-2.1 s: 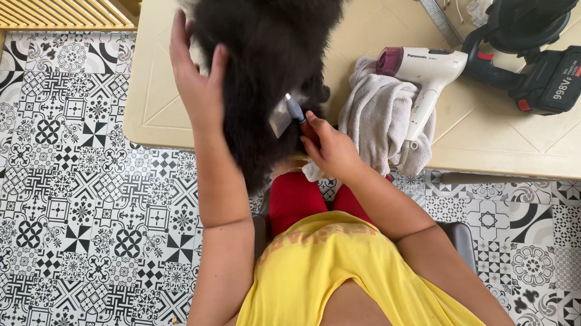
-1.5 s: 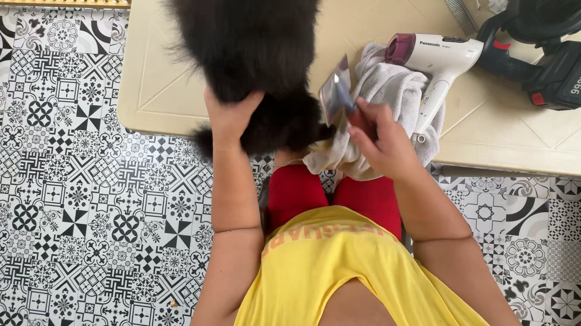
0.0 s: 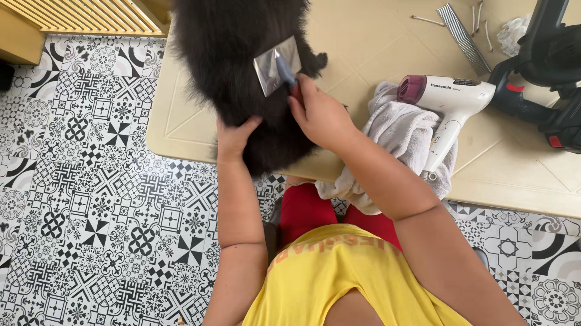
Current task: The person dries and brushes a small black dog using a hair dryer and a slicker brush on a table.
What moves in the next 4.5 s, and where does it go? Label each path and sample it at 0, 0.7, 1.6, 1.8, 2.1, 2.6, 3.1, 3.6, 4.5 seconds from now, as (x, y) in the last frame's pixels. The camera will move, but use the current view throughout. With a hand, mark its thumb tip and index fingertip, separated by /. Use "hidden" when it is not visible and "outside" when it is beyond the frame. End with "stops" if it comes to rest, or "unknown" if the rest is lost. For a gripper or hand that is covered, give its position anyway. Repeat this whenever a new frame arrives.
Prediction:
slicker brush with red handle: (285, 72) (269, 66) (408, 135) (419, 141) (416, 130) (386, 149) stops
white and purple hair dryer: (450, 101) (450, 101) (450, 101) (450, 101) (450, 101) (453, 84) (553, 153) (454, 113) (418, 171)
small fluffy black dog: (247, 68) (249, 75) (276, 88) (275, 85) (263, 73) (253, 82) (268, 94) (276, 85) (260, 95)
left hand: (254, 115)/(234, 92) (247, 87)/(214, 69) (311, 148)/(297, 127) (308, 140)/(290, 120) (291, 126)/(280, 106) (300, 144)/(265, 112) (309, 134)/(279, 108) (254, 128)/(239, 117) (265, 103)/(207, 87)
right hand: (294, 102)/(302, 78) (299, 102)/(288, 70) (410, 153)/(407, 133) (426, 159)/(408, 141) (410, 151)/(414, 133) (434, 113)/(470, 99) (573, 158)/outside (449, 154)/(477, 131) (406, 176)/(428, 156)

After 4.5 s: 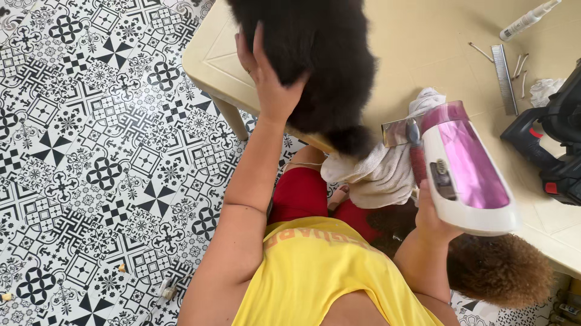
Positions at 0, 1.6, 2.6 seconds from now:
white and purple hair dryer: (465, 172) (501, 169) (504, 175)
right hand: (428, 180)/(458, 167) (450, 179)/(460, 171) (450, 184)/(466, 175)

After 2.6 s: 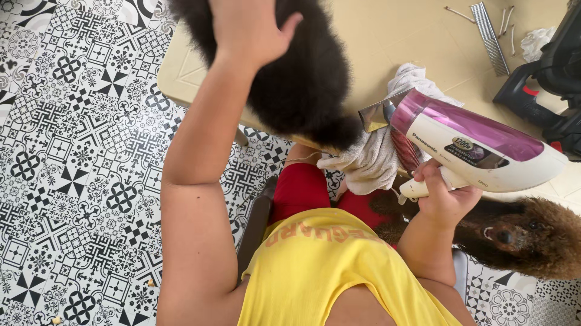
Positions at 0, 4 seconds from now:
white and purple hair dryer: (472, 149) (455, 162)
right hand: (430, 165)/(443, 153) (421, 185)/(428, 175)

